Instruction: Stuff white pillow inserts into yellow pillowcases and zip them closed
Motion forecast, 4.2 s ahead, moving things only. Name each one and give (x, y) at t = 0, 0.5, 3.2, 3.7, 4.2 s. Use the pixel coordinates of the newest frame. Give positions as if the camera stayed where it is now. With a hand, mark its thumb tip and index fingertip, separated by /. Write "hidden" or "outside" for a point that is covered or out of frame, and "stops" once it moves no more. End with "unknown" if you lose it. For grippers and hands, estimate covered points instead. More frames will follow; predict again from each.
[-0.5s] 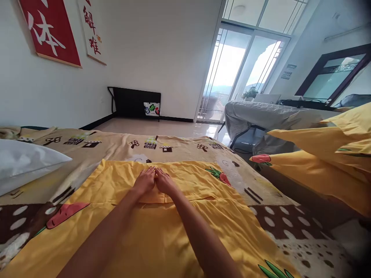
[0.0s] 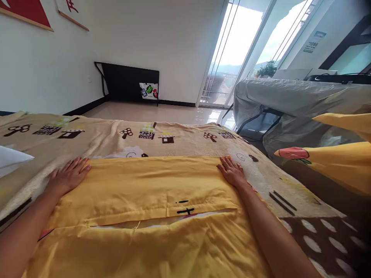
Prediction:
yellow pillowcase with carrot print: (152, 232) (154, 229) (155, 231) (154, 235) (153, 242)
left hand: (86, 166)/(85, 158) (148, 165)/(150, 157) unknown
right hand: (220, 165)/(221, 157) (170, 165)/(169, 156) (223, 173)/(220, 162) (185, 190)/(178, 178) (232, 200)/(223, 190)

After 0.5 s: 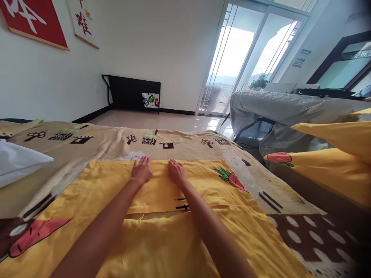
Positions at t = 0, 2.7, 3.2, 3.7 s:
yellow pillowcase with carrot print: (155, 225) (156, 229) (155, 229) (155, 234)
right hand: (170, 167)/(169, 160) (217, 175)/(214, 165) (183, 190)/(177, 180) (224, 197)/(217, 190)

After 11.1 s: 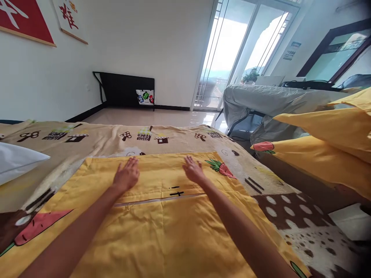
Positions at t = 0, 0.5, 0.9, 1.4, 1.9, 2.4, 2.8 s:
left hand: (141, 171)/(142, 162) (87, 188)/(92, 179) unknown
right hand: (180, 168)/(180, 159) (215, 175)/(214, 168) (181, 194)/(179, 189) (158, 238)/(154, 214) (163, 217)/(158, 213) (156, 223)/(157, 222) (158, 239)/(153, 217)

